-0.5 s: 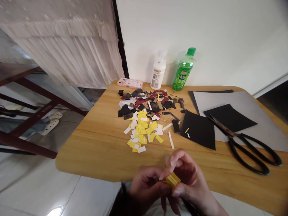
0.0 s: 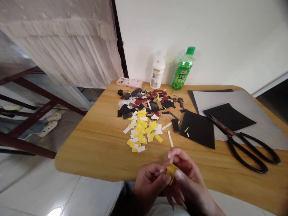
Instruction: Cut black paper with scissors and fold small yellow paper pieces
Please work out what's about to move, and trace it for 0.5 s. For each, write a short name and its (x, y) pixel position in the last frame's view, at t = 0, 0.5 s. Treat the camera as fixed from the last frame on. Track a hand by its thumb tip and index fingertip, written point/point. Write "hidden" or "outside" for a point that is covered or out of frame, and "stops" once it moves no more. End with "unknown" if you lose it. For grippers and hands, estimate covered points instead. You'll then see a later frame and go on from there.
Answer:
right hand: (174, 172)/(166, 157) (165, 171)/(163, 153)

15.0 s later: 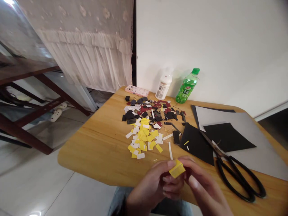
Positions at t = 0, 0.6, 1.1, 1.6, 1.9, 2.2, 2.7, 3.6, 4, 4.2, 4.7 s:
stack of small yellow paper pieces: (177, 169) (168, 191) (162, 175) (162, 179) (160, 178) (159, 179) (159, 177) (158, 168) (159, 164) (160, 165) (163, 168)
single small yellow paper piece: hidden hidden hidden hidden hidden hidden (152, 135) (163, 161) (163, 162) (165, 163) (173, 162)
left hand: (175, 162)/(168, 181) (166, 187)/(157, 204) (164, 178)/(155, 193) (161, 180)/(163, 194) (160, 177)/(153, 192) (160, 179)/(152, 194) (161, 178)/(152, 193) (160, 167)/(155, 183) (162, 164)/(157, 181) (165, 165)/(159, 183) (170, 168)/(161, 185)
right hand: (193, 177)/(178, 166) (172, 202)/(163, 191) (166, 172)/(161, 173) unknown

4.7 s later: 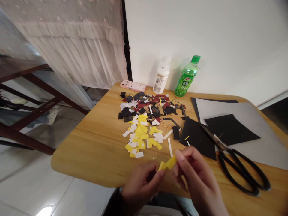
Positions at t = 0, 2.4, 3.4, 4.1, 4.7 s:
stack of small yellow paper pieces: (162, 167) (157, 184) (154, 184) (156, 186) (155, 187)
single small yellow paper piece: (171, 162) (169, 195) (161, 186) (159, 185) (158, 186)
left hand: (168, 168)/(160, 184) (159, 193)/(161, 199) (164, 203)/(149, 199) (159, 210)/(146, 199) (161, 209)/(147, 200)
right hand: (176, 151)/(177, 165) (179, 191)/(175, 190) (166, 170)/(163, 182) (161, 170)/(162, 182) (161, 170)/(162, 183)

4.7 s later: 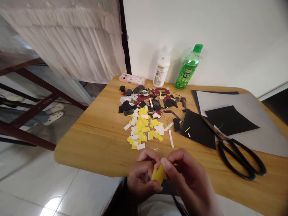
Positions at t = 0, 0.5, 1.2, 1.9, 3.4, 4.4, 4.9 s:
stack of small yellow paper pieces: (158, 175) (158, 169) (162, 169) (162, 167) (175, 173) (168, 171) (167, 168)
left hand: (164, 193)/(150, 187) (162, 179)/(158, 181) (158, 173)/(172, 179) (159, 172)/(158, 175) (177, 183)/(171, 167) (167, 169)/(169, 184) (164, 166)/(171, 180)
right hand: (163, 159)/(164, 171) (163, 169)/(166, 176) (169, 183)/(158, 156) (172, 184)/(163, 153) (183, 178)/(176, 170) (182, 168)/(166, 166) (175, 161)/(164, 164)

